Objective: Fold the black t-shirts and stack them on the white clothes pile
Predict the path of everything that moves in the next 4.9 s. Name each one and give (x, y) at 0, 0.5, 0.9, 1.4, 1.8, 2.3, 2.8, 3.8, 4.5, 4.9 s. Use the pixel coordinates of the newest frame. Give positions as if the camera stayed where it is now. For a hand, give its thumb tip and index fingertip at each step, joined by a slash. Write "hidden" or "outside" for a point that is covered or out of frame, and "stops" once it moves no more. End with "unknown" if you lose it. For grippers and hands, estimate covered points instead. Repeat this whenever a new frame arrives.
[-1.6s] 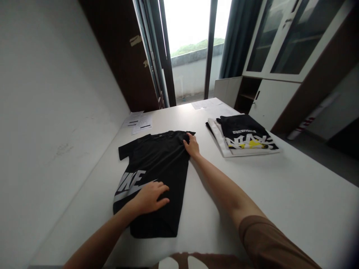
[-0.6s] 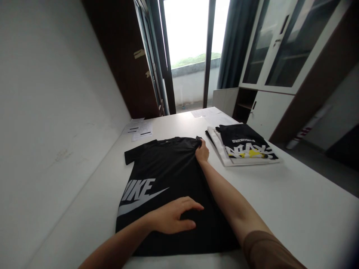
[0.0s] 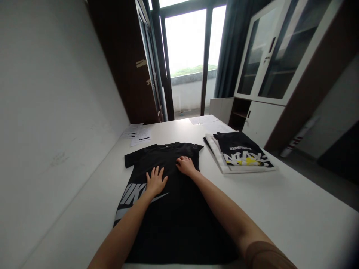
black Nike t-shirt: (167, 187) (167, 185) (169, 187) (169, 188) (169, 188) (170, 188) (171, 186) (164, 185) (161, 189) (160, 190)
left hand: (167, 177)/(163, 169) (147, 171)/(144, 166) (140, 174)/(140, 171) (138, 174)/(140, 171) (181, 200)/(184, 190) (223, 259)/(227, 233) (197, 213)/(195, 194) (146, 188)/(143, 179) (195, 251)/(197, 221) (213, 255)/(210, 247)
right hand: (177, 163)/(177, 161) (186, 162)/(187, 157) (193, 161)/(196, 156) (193, 167)/(195, 159) (191, 163)/(193, 156) (197, 158)/(201, 153) (193, 162)/(193, 158) (194, 151)/(198, 147) (188, 157)/(190, 153) (189, 157)/(191, 152)

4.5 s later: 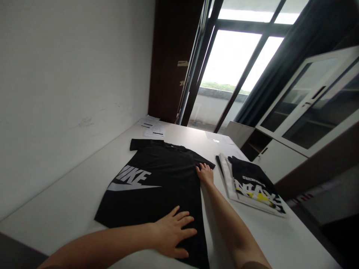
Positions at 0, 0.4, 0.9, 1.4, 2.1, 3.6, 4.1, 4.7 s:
left hand: (192, 260)/(198, 232) outside/(205, 263) (185, 209)/(187, 202) (157, 164)/(157, 158) (163, 173)/(162, 165) (209, 255)/(219, 253) (209, 259)/(214, 266) (192, 251)/(197, 251)
right hand: (197, 167)/(200, 163) (198, 167)/(201, 163) (204, 169)/(205, 168) (188, 171)/(191, 165) (184, 171)/(186, 164) (206, 165)/(208, 161) (211, 164)/(211, 160) (212, 160)/(211, 158)

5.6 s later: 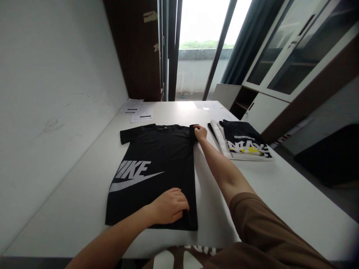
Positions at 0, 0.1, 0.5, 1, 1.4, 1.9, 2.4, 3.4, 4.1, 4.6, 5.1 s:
left hand: (183, 213)/(188, 213) (183, 213)/(188, 214) (185, 213)/(192, 215) (185, 213)/(191, 214) (184, 213)/(190, 214) (182, 213)/(186, 212) (177, 208)/(177, 208) (181, 205)/(178, 204) stops
right hand: (196, 129)/(194, 127) (200, 131)/(198, 129) (199, 135)/(204, 133) (199, 133)/(200, 129) (198, 128)/(195, 123) (179, 123)/(177, 118) (164, 127)/(161, 124) (163, 136)/(164, 134) (153, 137)/(156, 134) (154, 132)/(156, 134) (149, 131)/(150, 133)

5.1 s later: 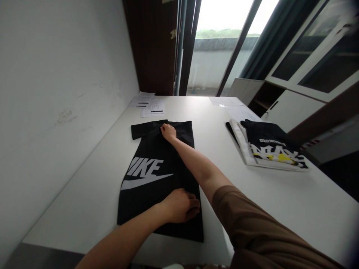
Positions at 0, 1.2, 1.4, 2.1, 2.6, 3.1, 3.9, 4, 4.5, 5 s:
black Nike t-shirt: (164, 168) (166, 167) (166, 167) (170, 169) (184, 162) (183, 161) (186, 162) (186, 162) (198, 161) (198, 162)
left hand: (198, 213)/(196, 210) (201, 215)/(207, 202) (205, 225)/(212, 205) (195, 206)/(201, 192) (168, 184)/(172, 170) (154, 174)/(154, 162) (161, 175)/(158, 159) (164, 179)/(164, 162) (188, 195)/(199, 188) (198, 201)/(208, 199)
right hand: (161, 127)/(162, 129) (182, 129)/(186, 124) (183, 128)/(187, 124) (182, 150)/(181, 142) (198, 144)/(196, 137) (161, 133)/(160, 127) (177, 117)/(177, 116) unknown

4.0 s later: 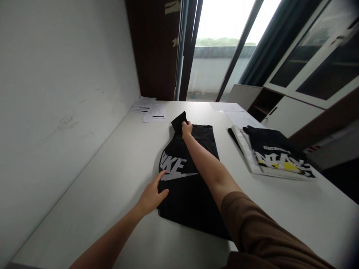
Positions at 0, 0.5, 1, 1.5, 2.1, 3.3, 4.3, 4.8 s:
black Nike t-shirt: (191, 170) (202, 170) (202, 170) (206, 170) (208, 175) stops
left hand: (167, 190)/(167, 171) (193, 208)/(204, 199) (205, 214)/(215, 212) (212, 214)/(219, 218) (213, 223)/(221, 214) (213, 222)/(216, 199) (213, 222)/(216, 199) unknown

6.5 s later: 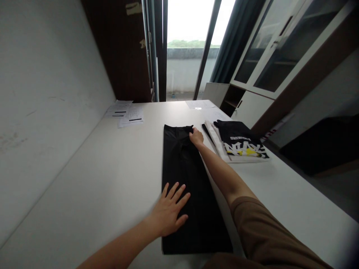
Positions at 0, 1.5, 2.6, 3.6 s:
right hand: (190, 133)/(192, 130) (182, 133)/(183, 135) (176, 136)/(176, 132) (175, 141)/(173, 137)

